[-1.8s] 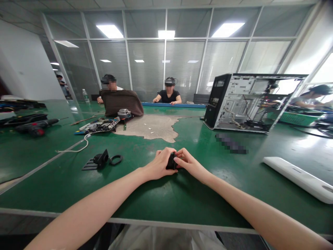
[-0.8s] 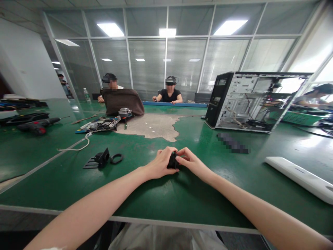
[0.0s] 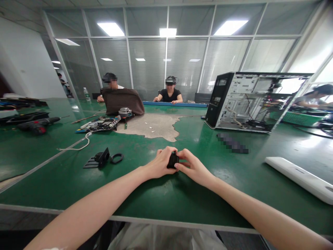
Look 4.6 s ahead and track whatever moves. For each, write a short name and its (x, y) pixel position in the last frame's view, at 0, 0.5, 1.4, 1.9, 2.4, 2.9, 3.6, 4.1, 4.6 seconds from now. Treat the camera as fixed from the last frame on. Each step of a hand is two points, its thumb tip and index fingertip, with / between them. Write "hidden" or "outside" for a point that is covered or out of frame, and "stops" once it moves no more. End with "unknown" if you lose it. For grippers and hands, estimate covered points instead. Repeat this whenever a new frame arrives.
black plastic ring nut: (177, 160) (176, 159) (176, 159) (177, 160) (176, 160) (176, 160) (177, 157) (174, 151) (175, 153)
left hand: (177, 170)/(178, 153) (177, 170)/(179, 152) (178, 171)/(179, 152) (177, 170)/(179, 152) (177, 170)/(178, 152) (177, 170)/(178, 153) (177, 169)/(179, 151) (169, 160)/(176, 145) (171, 162)/(175, 146)
right hand: (177, 164)/(178, 160) (177, 164)/(177, 158) (178, 160)/(179, 155) (177, 159)/(179, 156) (178, 159)/(180, 156) (178, 158)/(180, 157) (178, 157)/(178, 154) (175, 154)/(172, 148) (175, 158)/(173, 150)

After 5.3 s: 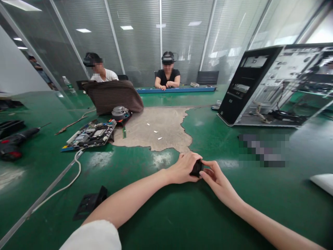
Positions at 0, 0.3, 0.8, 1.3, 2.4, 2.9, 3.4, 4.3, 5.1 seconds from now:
black plastic flanged housing: (196, 168) (176, 170) (188, 178) (192, 183) (190, 179) (188, 175) (190, 177) stops
black plastic ring nut: (201, 168) (181, 169) (194, 177) (199, 182) (196, 178) (193, 174) stops
left hand: (200, 180)/(203, 161) (178, 180)/(183, 162) (190, 186)/(195, 167) (196, 192)/(199, 171) (193, 188)/(196, 168) (194, 185)/(194, 165) (191, 184)/(195, 164) stops
right hand: (201, 173)/(201, 165) (181, 175)/(180, 167) (195, 185)/(193, 175) (201, 191)/(199, 179) (198, 185)/(195, 175) (195, 177)/(192, 169) (194, 178)/(191, 168) (196, 183)/(193, 174) (195, 180)/(193, 170)

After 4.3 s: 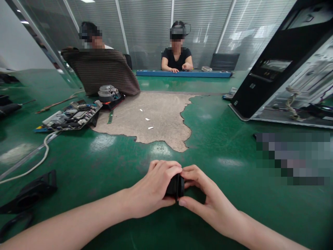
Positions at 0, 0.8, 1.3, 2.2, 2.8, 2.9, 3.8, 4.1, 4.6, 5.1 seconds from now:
black plastic flanged housing: (174, 187) (175, 187) (172, 181) (173, 175) stops
black plastic ring nut: (182, 186) (182, 184) (180, 179) (179, 172) (179, 175) (180, 177) (181, 174) stops
left hand: (176, 197)/(185, 172) (175, 196)/(186, 172) (177, 190)/(182, 166) (177, 185)/(182, 161) stops
right hand: (182, 197)/(180, 182) (181, 192)/(180, 176) (181, 183)/(180, 175) (180, 177)/(180, 167) (179, 183)/(179, 171) (179, 187)/(179, 173) (179, 183)/(180, 169) (182, 179)/(182, 173) (182, 182)/(183, 175) (182, 182)/(182, 175)

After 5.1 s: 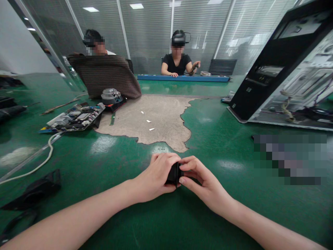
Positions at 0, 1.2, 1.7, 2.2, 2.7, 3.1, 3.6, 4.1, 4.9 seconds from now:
black plastic ring nut: (181, 172) (190, 167) (178, 172) stops
right hand: (182, 180)/(182, 173) (189, 174)/(191, 162) (176, 178)/(180, 169) (179, 179)/(177, 172) (181, 177)/(178, 173) (181, 177)/(178, 171) (180, 180)/(177, 171) (180, 182)/(177, 172) (182, 177)/(179, 171)

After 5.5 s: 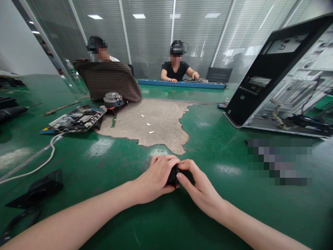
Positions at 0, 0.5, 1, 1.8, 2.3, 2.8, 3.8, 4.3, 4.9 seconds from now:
right hand: (180, 176)/(179, 172) (180, 181)/(177, 171) (179, 179)/(177, 170) (181, 180)/(178, 174) (180, 180)/(177, 170) (179, 181)/(177, 170) (180, 179)/(177, 168) stops

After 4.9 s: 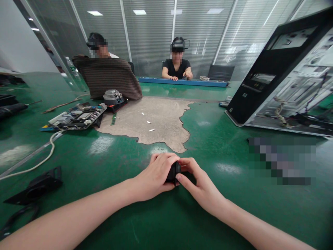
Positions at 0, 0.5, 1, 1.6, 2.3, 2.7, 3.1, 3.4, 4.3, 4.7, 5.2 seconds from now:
right hand: (179, 175)/(177, 164) (179, 173)/(178, 165) (180, 174)/(179, 167) (179, 176)/(178, 165) (179, 178)/(177, 165) (181, 178)/(179, 167) (180, 180)/(179, 173) (180, 176)/(177, 164) (181, 181)/(178, 170) (181, 177)/(178, 164) (180, 178)/(178, 165)

